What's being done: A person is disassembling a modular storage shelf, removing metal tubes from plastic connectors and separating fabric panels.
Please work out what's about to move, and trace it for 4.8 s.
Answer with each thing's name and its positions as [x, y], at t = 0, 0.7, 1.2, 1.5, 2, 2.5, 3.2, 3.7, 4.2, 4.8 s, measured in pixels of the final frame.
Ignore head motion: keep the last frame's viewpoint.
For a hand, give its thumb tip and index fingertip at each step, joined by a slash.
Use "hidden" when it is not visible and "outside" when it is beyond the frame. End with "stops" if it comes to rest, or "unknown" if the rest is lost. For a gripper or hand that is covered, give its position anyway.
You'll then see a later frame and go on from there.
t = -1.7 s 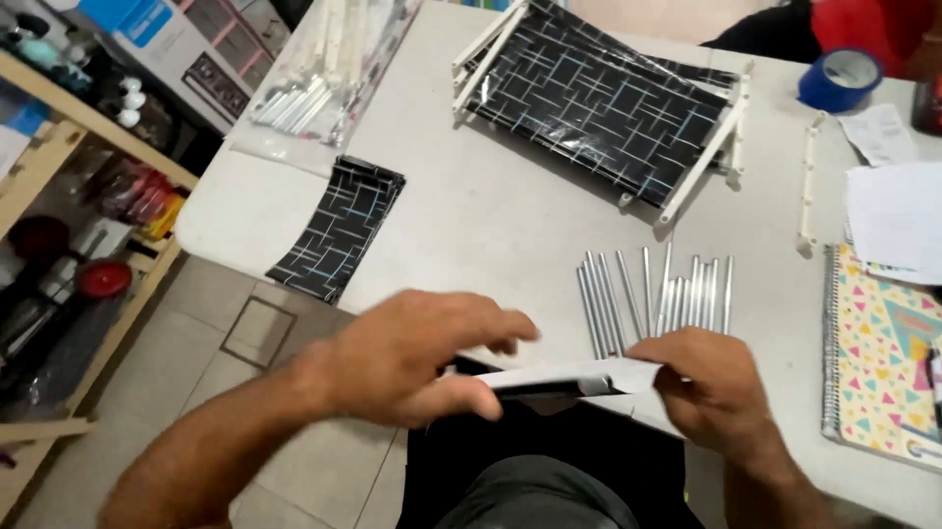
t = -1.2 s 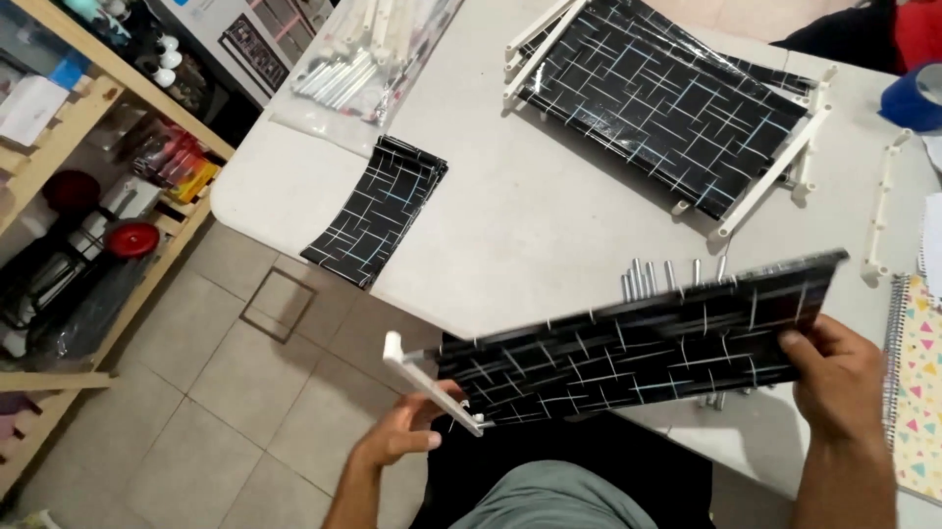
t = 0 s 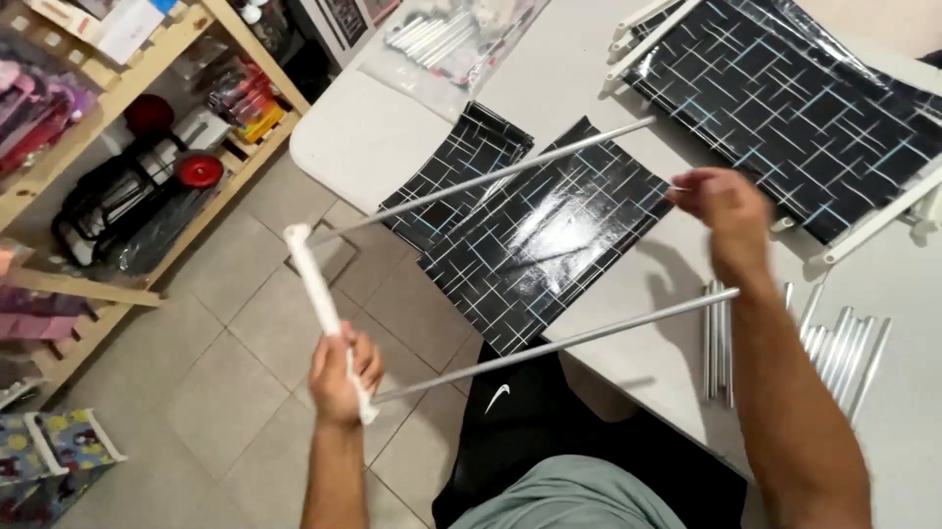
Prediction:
white plastic connector bar: [328, 320] [738, 169] [645, 134] [529, 123] [617, 267] [700, 363] [583, 309] [526, 344] [631, 490] [761, 377]
long metal tube: [556, 345] [912, 392] [934, 336] outside [938, 392] stops
long metal tube: [486, 179] outside [738, 65] [610, 30] [852, 323] [883, 479] [735, 440] outside outside outside
left hand: [333, 335]/[351, 340] [681, 283]/[661, 287] [626, 190]/[629, 229] [525, 212]/[534, 243] [582, 340]/[566, 361] [691, 406]/[718, 337] [569, 329]/[622, 313] [543, 238]/[557, 239] [636, 516]/[655, 496] [751, 452]/[746, 378]
right hand: [716, 177]/[690, 176] [715, 315]/[733, 343] [800, 284]/[812, 304] outside outside [835, 484]/[820, 495] [788, 485]/[728, 492] [939, 424]/outside [931, 452]/outside [759, 422]/[765, 391]

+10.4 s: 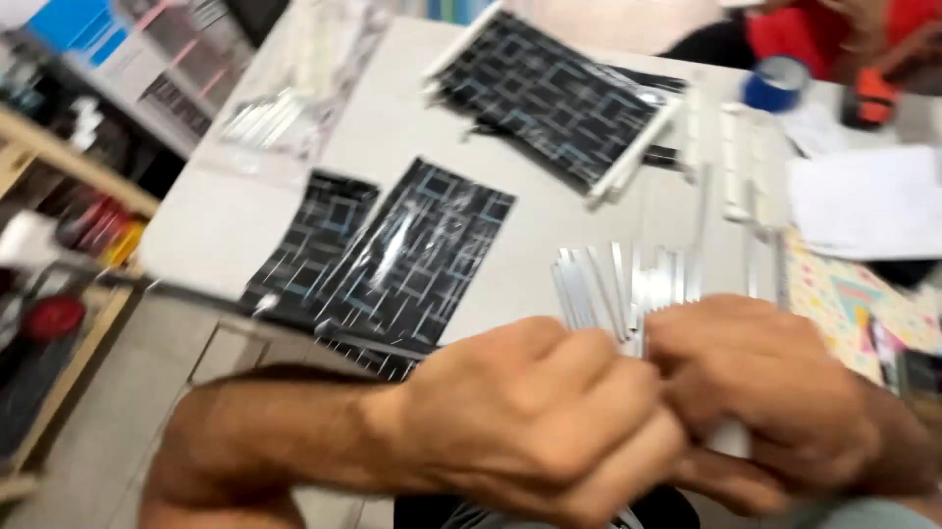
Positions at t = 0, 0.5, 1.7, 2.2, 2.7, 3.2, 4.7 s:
black patterned fabric panel: [316, 331] [366, 312] [457, 272] [540, 296] [562, 298] [403, 283] [403, 265]
white plastic connector bar: [726, 438] [770, 303] [705, 171] stops
white plastic connector bar: [26, 242] hidden [214, 210] [270, 182] [349, 249] [85, 513] [345, 133]
long metal tube: hidden hidden hidden hidden hidden [261, 491] [545, 307]
long metal tube: hidden [567, 340] hidden hidden hidden [164, 370] [603, 98]
left hand: [676, 421]/[605, 429] [576, 339]/[543, 316] [674, 311]/[662, 290] [512, 366]/[512, 344] [367, 270]/[390, 274] [111, 521]/[126, 528] [360, 193]/[377, 204]
right hand: [673, 457]/[699, 431] [819, 312]/[829, 281] [609, 317]/[607, 299] [708, 351]/[693, 322] unknown

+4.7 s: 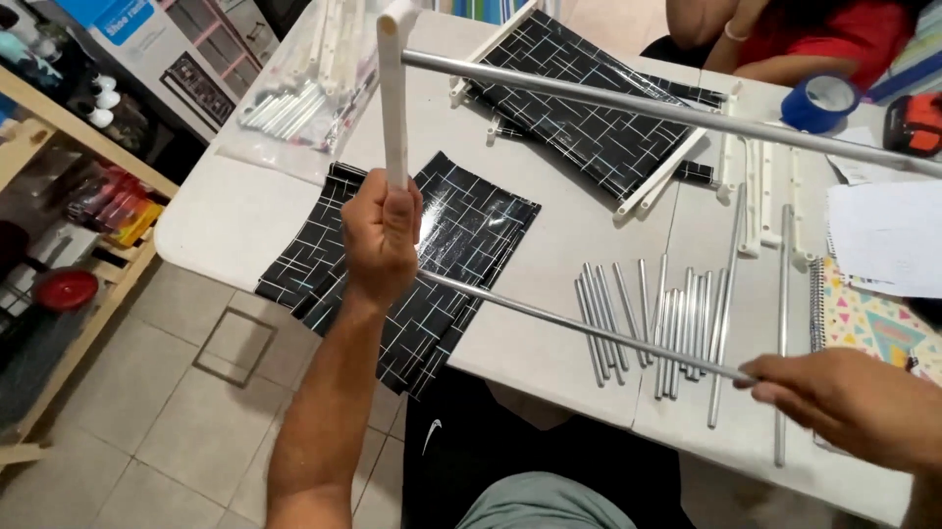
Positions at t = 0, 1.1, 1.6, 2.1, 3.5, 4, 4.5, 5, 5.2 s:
white plastic connector bar: [395, 132] [449, 107] [470, 92] [480, 92] [484, 275] [537, 294] [495, 344] [476, 317] [399, 333]
long metal tube: [589, 329] [619, 264] [623, 251] [607, 271] [778, 286] stops
long metal tube: [677, 113] [676, 35] [764, 48] [738, 67] [675, 258] [682, 360] [702, 344] [646, 349] [852, 273]
left hand: [406, 198]/[419, 208] [436, 154]/[441, 190] [447, 119]/[448, 161] [448, 134]/[444, 175] [446, 341]/[453, 372] [468, 343]/[450, 269] [456, 272]/[466, 261] [415, 247]/[432, 234] [353, 234]/[366, 221]
right hand: [761, 387]/[747, 395] [722, 301]/[743, 316] [703, 288]/[735, 307] [702, 311]/[720, 334] [859, 370]/[877, 360] [700, 402]/[680, 423] [704, 386]/[722, 381] [723, 391]/[732, 401] [789, 370]/[789, 371]

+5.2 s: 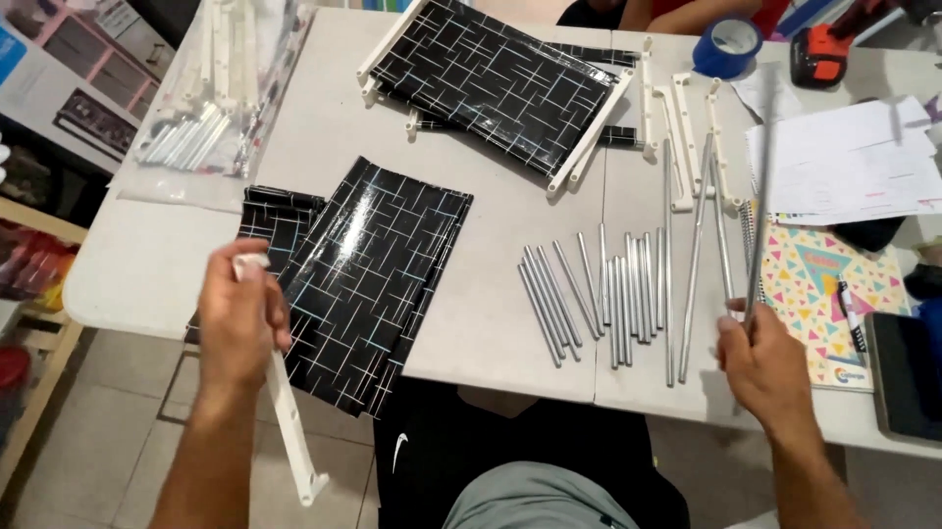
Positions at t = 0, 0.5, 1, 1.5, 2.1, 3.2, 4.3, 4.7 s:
white plastic connector bar: [280, 382] [493, 438] [547, 321] [712, 179] [699, 133] stops
long metal tube: [762, 220] [714, 266] stops
black fabric shelf tier with white ends: [493, 88] [493, 88] [493, 88] [493, 88] [474, 85] [309, 161] [2, 322] hidden
left hand: [255, 265]/[270, 247] [504, 445]/[511, 397] [564, 360]/[555, 314] [515, 351]/[511, 328] [511, 349]/[513, 341] [474, 260]/[464, 230] [167, 315]/[204, 320] [414, 348]/[421, 326]
right hand: [728, 319]/[729, 319] [712, 297]/[730, 280] [610, 353]/[612, 326] [700, 193]/[724, 155] [546, 183]/[563, 168] [559, 222]/[572, 194] [479, 178]/[488, 149] [499, 457]/[522, 403]

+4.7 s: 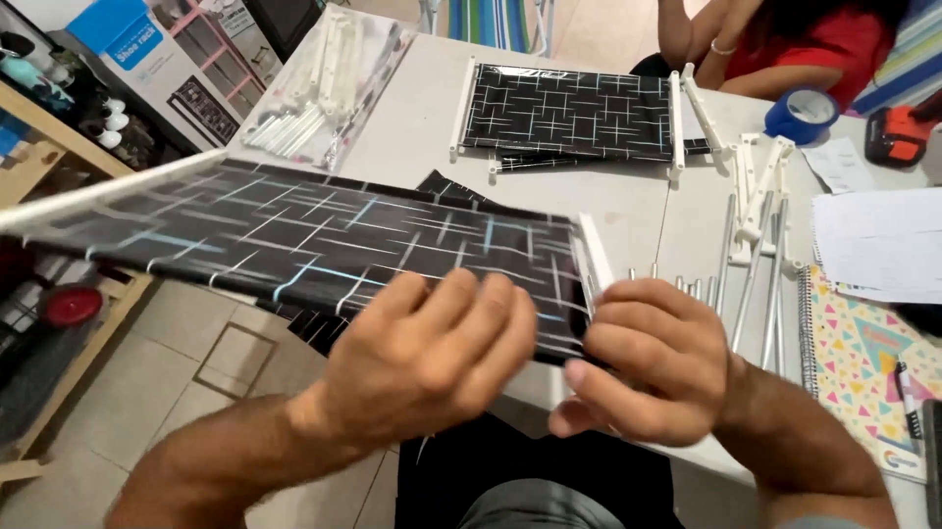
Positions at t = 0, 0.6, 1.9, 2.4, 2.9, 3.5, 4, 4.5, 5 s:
black fabric shelf tier with white ends: [324, 242] [391, 398] [396, 458] [415, 475] [431, 475] [436, 354] [383, 287] [392, 341] [315, 405]
left hand: [513, 310]/[516, 296] [688, 441]/[598, 401] [665, 459]/[564, 439] [674, 417]/[606, 405] [677, 476]/[580, 465] [510, 173]/[494, 163] [487, 108]/[502, 126] [537, 209]/[492, 187] [594, 320]/[557, 340]
right hand: [564, 425]/[593, 379] [647, 459]/[679, 425] [616, 494]/[682, 457] [634, 477]/[659, 412] [635, 522]/[690, 475] [648, 371]/[651, 372] [614, 244]/[541, 285] [540, 344]/[558, 339] [620, 346]/[614, 262]

